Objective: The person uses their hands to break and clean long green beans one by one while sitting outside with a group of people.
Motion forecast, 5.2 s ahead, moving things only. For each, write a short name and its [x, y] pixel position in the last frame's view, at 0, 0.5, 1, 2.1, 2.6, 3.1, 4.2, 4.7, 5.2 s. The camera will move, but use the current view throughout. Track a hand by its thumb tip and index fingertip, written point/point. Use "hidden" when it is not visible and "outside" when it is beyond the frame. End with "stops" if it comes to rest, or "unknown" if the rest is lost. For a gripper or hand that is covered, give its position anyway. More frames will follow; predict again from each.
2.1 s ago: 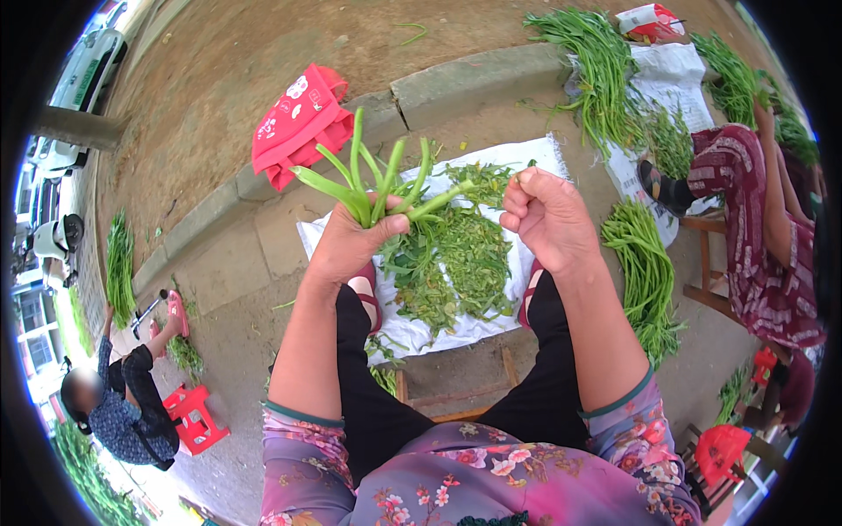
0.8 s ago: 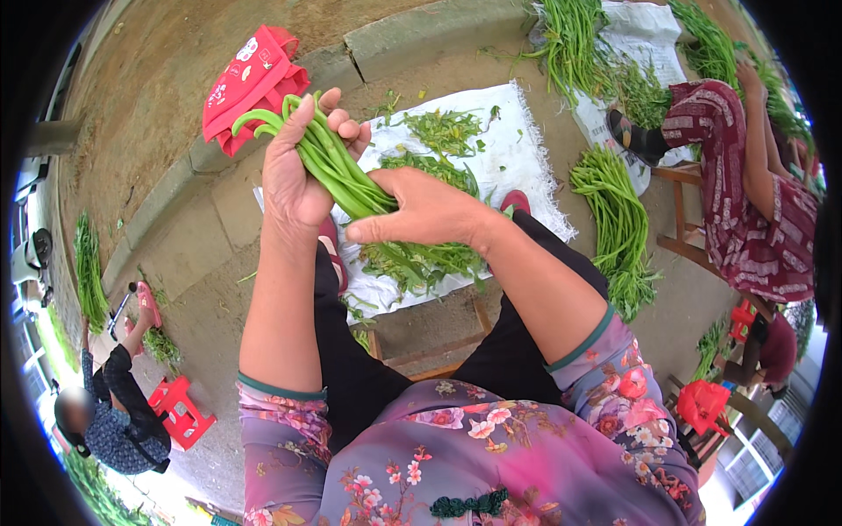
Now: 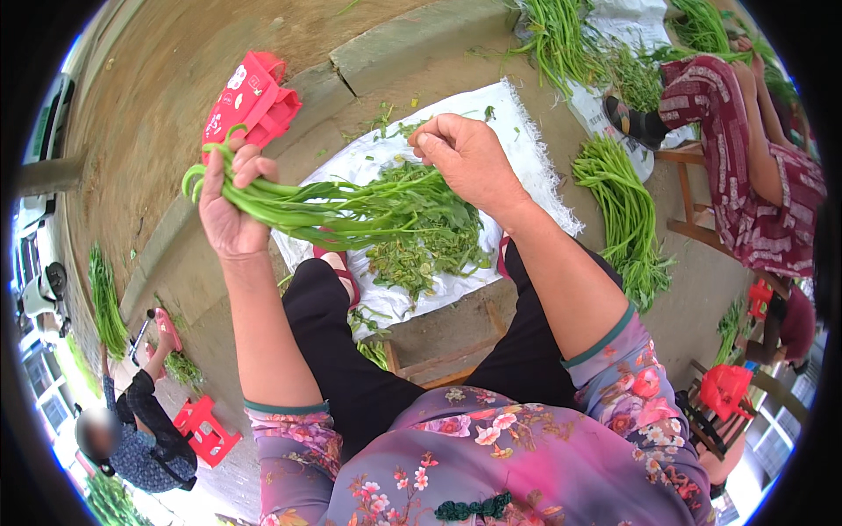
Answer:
bunch of long green leafy stems: [322, 213] [318, 218] [300, 208] [267, 213] [271, 208] [258, 217] [281, 204] stops
left hand: [215, 153]/[229, 147] [166, 182]/[176, 183] [138, 206]/[152, 211] [141, 199]/[158, 199] [146, 194]/[164, 194] [129, 213]/[147, 208] [160, 173]/[182, 170] stops
right hand: [422, 139]/[418, 141] [439, 146]/[436, 149] [413, 159]/[412, 155] [361, 190]/[369, 188] [369, 182]/[375, 184] [410, 168]/[419, 169] [353, 200]/[356, 194] [353, 205]/[355, 200] [359, 185]/[377, 195]

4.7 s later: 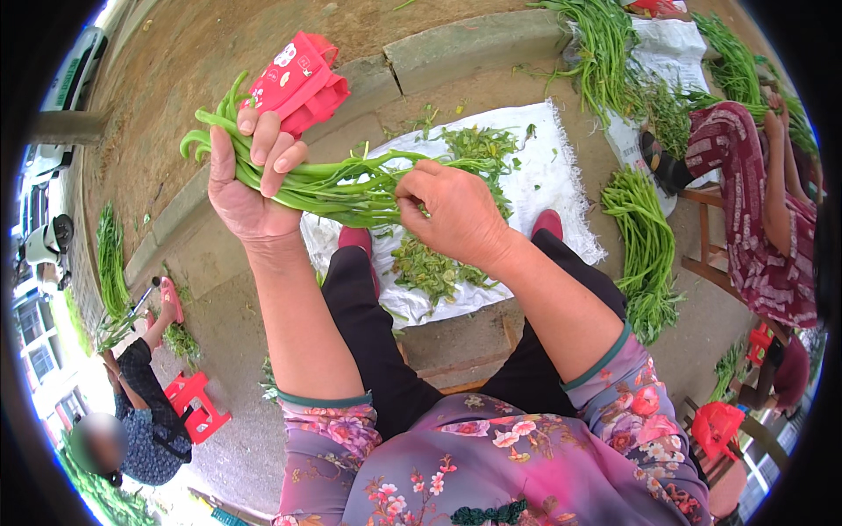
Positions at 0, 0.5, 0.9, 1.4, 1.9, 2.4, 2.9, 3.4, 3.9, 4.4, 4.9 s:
bunch of long green leafy stems: [339, 188] [342, 185] [332, 183] [324, 188] [343, 189] [355, 186] [354, 187] [345, 188] [354, 191] stops
left hand: [216, 129]/[242, 131] [216, 128]/[241, 127] [193, 154]/[206, 151] [180, 162]/[195, 159] [203, 139]/[224, 138] [218, 127]/[250, 124] [227, 125]/[250, 126] [202, 143]/[220, 144] [220, 132]/[242, 133] [246, 118]/[275, 120] [269, 117]/[294, 108]
right hand: [409, 201]/[411, 197] [419, 182]/[436, 195] [464, 143]/[464, 153] [465, 187]/[460, 182] [432, 177]/[431, 173] [409, 192]/[411, 190] [410, 195]/[422, 199] [422, 252]/[445, 240] [405, 183]/[407, 186] [400, 197]/[402, 197] [412, 187]/[418, 186]

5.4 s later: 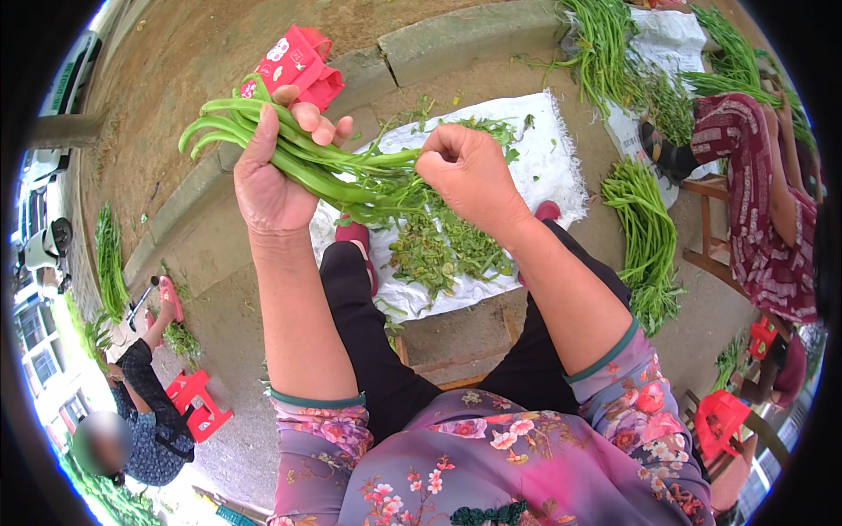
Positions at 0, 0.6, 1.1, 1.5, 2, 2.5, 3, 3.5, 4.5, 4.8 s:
bunch of long green leafy stems: [345, 178] [338, 185] [332, 207] [333, 202] [357, 194] [335, 179] [321, 178] [324, 179] [423, 154] [444, 162]
left hand: [264, 112]/[293, 88] [187, 147]/[211, 133] [169, 196]/[189, 193] [172, 189]/[191, 182] [206, 148]/[229, 138] [212, 128]/[239, 108] [191, 139]/[217, 116] [198, 140]/[228, 121] [462, 167]/[455, 173] [481, 184]/[477, 181]
right hand: [425, 160]/[431, 167] [454, 116]/[450, 126] [480, 129]/[478, 132] [444, 169]/[443, 160] [406, 192]/[410, 184] [427, 195]/[418, 201] [440, 205]/[429, 204] [448, 210]/[454, 212] [482, 140]/[479, 138] [477, 146]/[480, 149]

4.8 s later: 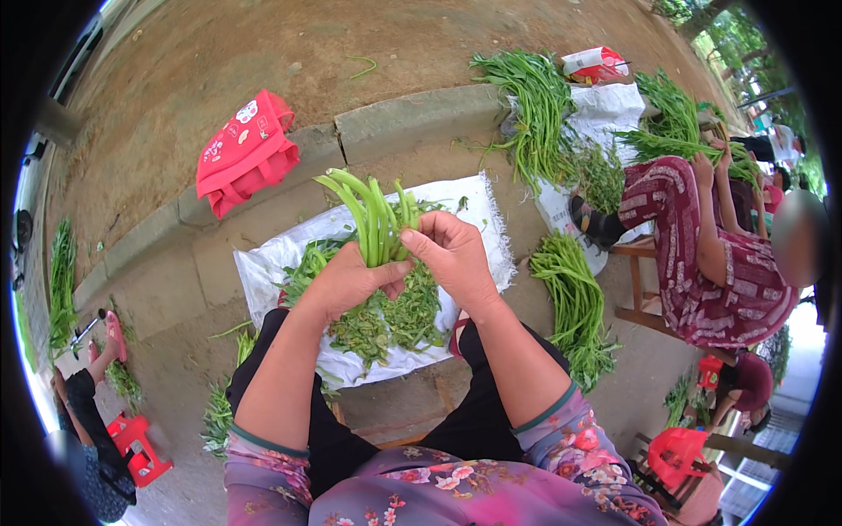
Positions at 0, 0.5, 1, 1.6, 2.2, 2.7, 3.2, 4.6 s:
bunch of long green leafy stems: [379, 247] [363, 248] [307, 240] [328, 242] [328, 247] [321, 249] [321, 251] [318, 255]
left hand: [409, 268]/[406, 264] [396, 258]/[391, 245] [325, 242]/[327, 240] [352, 251]/[349, 245] [349, 256]/[343, 244] [345, 255]/[338, 242] [343, 265]/[339, 252] [336, 262]/[329, 260]
right hand: [407, 235]/[410, 238] [427, 216]/[431, 233] [430, 221]/[420, 215] [427, 224]/[425, 217] [422, 234]/[417, 240] [417, 237]/[414, 235] [425, 250]/[418, 236] [421, 252]/[417, 239]

